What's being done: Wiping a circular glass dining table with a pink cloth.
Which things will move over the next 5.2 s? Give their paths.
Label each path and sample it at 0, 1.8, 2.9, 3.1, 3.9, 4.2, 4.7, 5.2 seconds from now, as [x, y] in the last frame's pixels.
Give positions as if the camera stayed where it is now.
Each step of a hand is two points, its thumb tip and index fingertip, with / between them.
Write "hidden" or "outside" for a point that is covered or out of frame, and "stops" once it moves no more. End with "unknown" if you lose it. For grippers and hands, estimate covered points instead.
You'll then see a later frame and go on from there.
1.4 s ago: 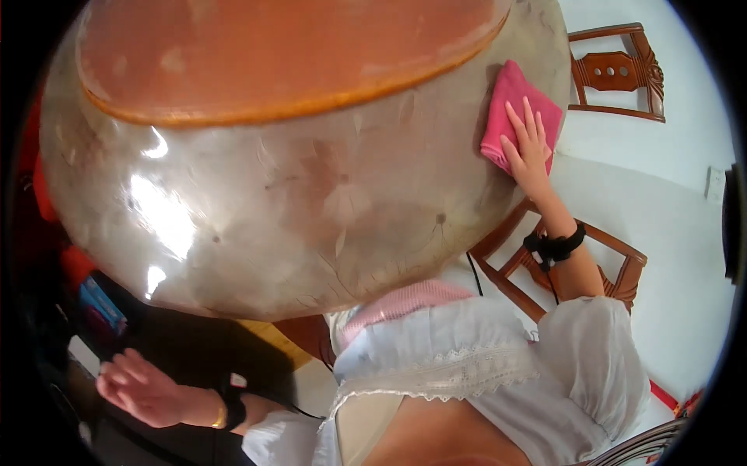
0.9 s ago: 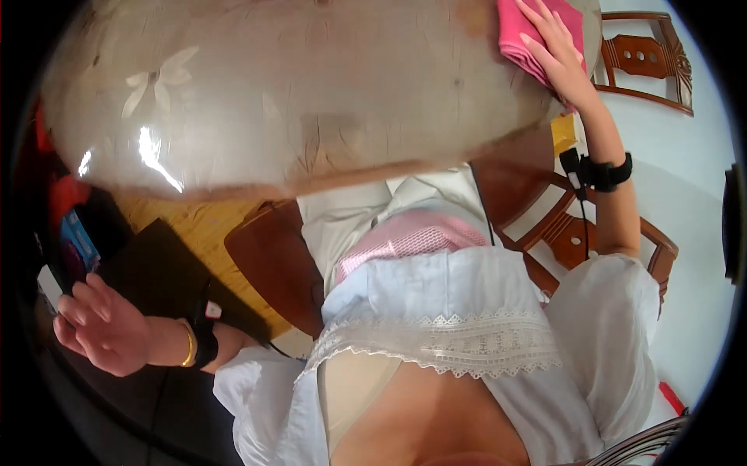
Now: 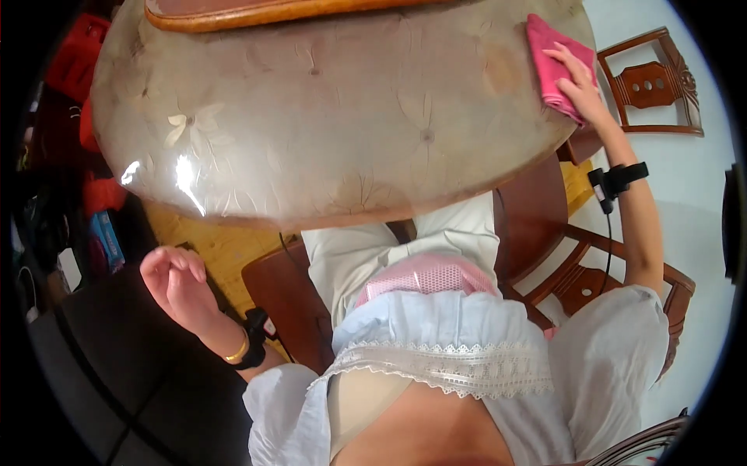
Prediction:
pink cloth: [560, 68] [523, 64] outside [533, 27] [537, 5] [534, 25] outside outside
left hand: [174, 273]/[162, 253] [136, 311]/[134, 299] [185, 319]/[176, 302] [195, 317]/[184, 298] [401, 183]/[390, 166] [484, 152]/[481, 130] [452, 166]/[425, 146] [473, 165]/[444, 146]
right hand: [555, 85]/[540, 54] [536, 100]/[512, 68] [535, 13]/outside [533, 53]/[516, 27] [539, 27]/[527, 4] [538, 53]/[519, 25] outside outside

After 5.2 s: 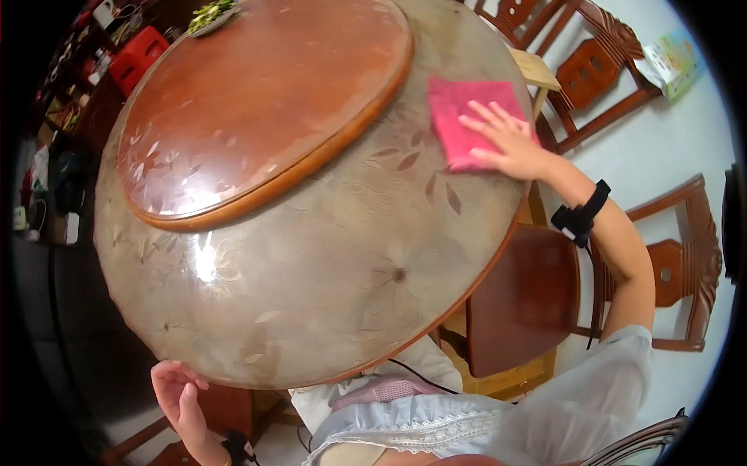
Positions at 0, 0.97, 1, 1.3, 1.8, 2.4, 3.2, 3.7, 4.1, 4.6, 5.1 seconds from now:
pink cloth: [479, 122] [493, 70] [490, 77] [473, 185] [324, 296] [272, 353] [312, 284] [247, 291] [219, 295] [259, 295] [238, 289]
left hand: [187, 381]/[174, 361] [215, 406]/[196, 388] [217, 401]/[199, 384] [225, 402]/[211, 389] [215, 436]/[206, 429] [148, 445]/[144, 436] [97, 370]/[93, 362] [62, 366]/[61, 360] unknown
right hand: [476, 160]/[466, 122] [498, 93]/[488, 69] [503, 106]/[490, 79] [496, 233]/[467, 197] [388, 343]/[335, 311] [325, 402]/[274, 376] [343, 349]/[312, 297] [283, 357]/[247, 311] [261, 341]/[219, 302] [297, 364]/[255, 318] [277, 357]/[239, 315]

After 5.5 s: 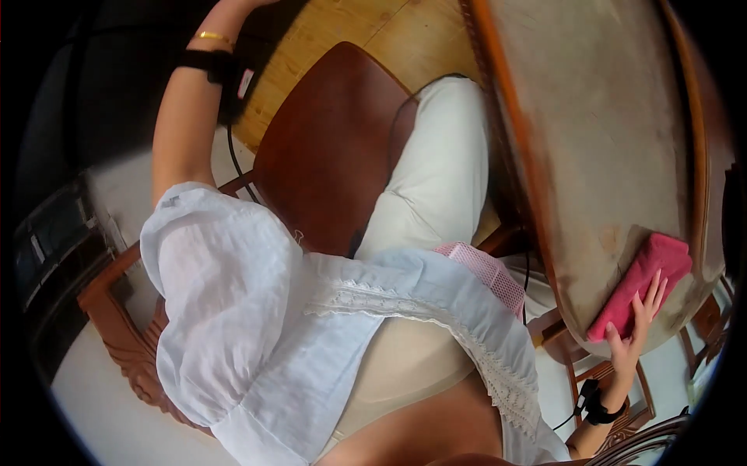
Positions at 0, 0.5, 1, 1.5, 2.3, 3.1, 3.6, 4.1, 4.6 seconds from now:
pink cloth: [642, 283] [641, 273] [645, 266] [660, 252] [622, 293] [605, 279] [594, 140] outside hidden
left hand: outside [301, 8]/[300, 6] [375, 0]/outside outside outside outside outside outside unknown
right hand: [610, 319]/[633, 285] [620, 304]/[644, 267] [612, 295]/[647, 256] [638, 277]/[672, 241] [591, 313]/[625, 287] [573, 308]/[598, 281] [564, 171]/[581, 122] outside unknown

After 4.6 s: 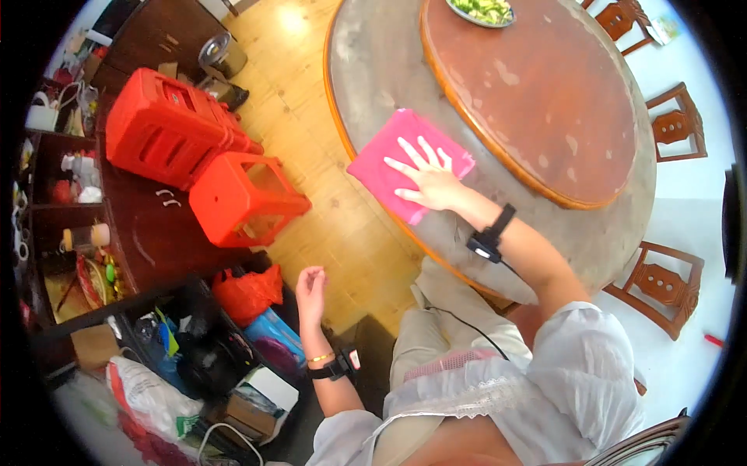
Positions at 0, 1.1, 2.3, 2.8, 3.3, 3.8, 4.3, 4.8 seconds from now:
pink cloth: [410, 164] [529, 249] [385, 78] [380, 58] [410, 9] outside outside outside
left hand: [321, 273]/[322, 271] [276, 196]/[277, 196] [265, 113]/[267, 114] [262, 82]/[265, 84] [252, 17]/[254, 20] outside outside outside
right hand: [400, 196]/[390, 162] [510, 258]/[533, 241] [362, 96]/[370, 72] [349, 76]/[357, 54] unknown

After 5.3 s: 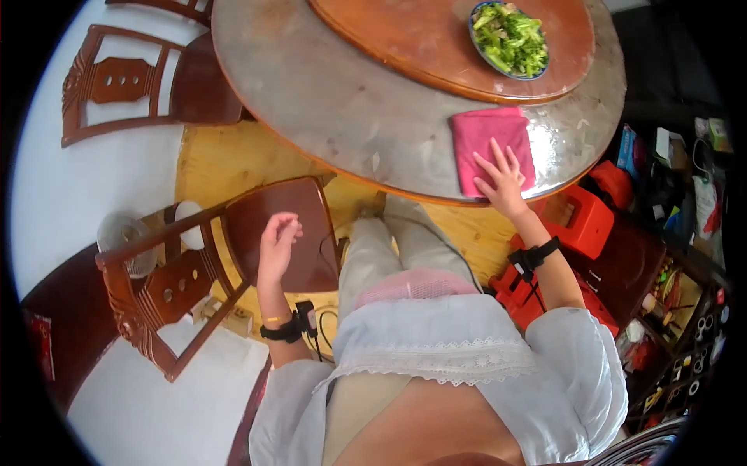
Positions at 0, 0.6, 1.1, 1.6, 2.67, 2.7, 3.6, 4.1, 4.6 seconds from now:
pink cloth: [494, 150] [446, 135] [402, 123] [307, 70] [275, 7] [275, 3] [285, 24] [287, 44] outside
left hand: [294, 224]/[296, 220] [277, 207]/[278, 203] [266, 165]/[269, 165] [208, 116]/[212, 116] [268, 19]/[277, 7] [267, 15]/[277, 3] [259, 41]/[282, 33] [259, 54]/[281, 49] outside

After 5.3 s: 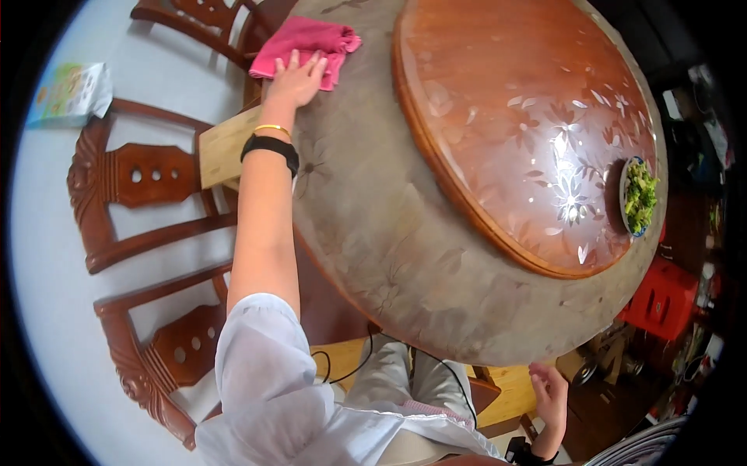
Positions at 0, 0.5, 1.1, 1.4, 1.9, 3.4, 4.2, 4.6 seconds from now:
pink cloth: [305, 51] [341, 141] [355, 172] [336, 50] [342, 127] [462, 307] [554, 225] [562, 229]
left hand: [325, 63]/[316, 52] [354, 201]/[353, 168] [280, 354]/[276, 340] [306, 409]/[307, 401] [301, 396]/[303, 388] [340, 382]/[343, 368] stops
right hand: [535, 377]/[535, 368] [500, 364]/[501, 350] [352, 200]/[334, 176] [326, 62]/[316, 45] [339, 154]/[326, 133] [454, 314]/[450, 302] [531, 242]/[543, 218] [546, 247]/[557, 223]

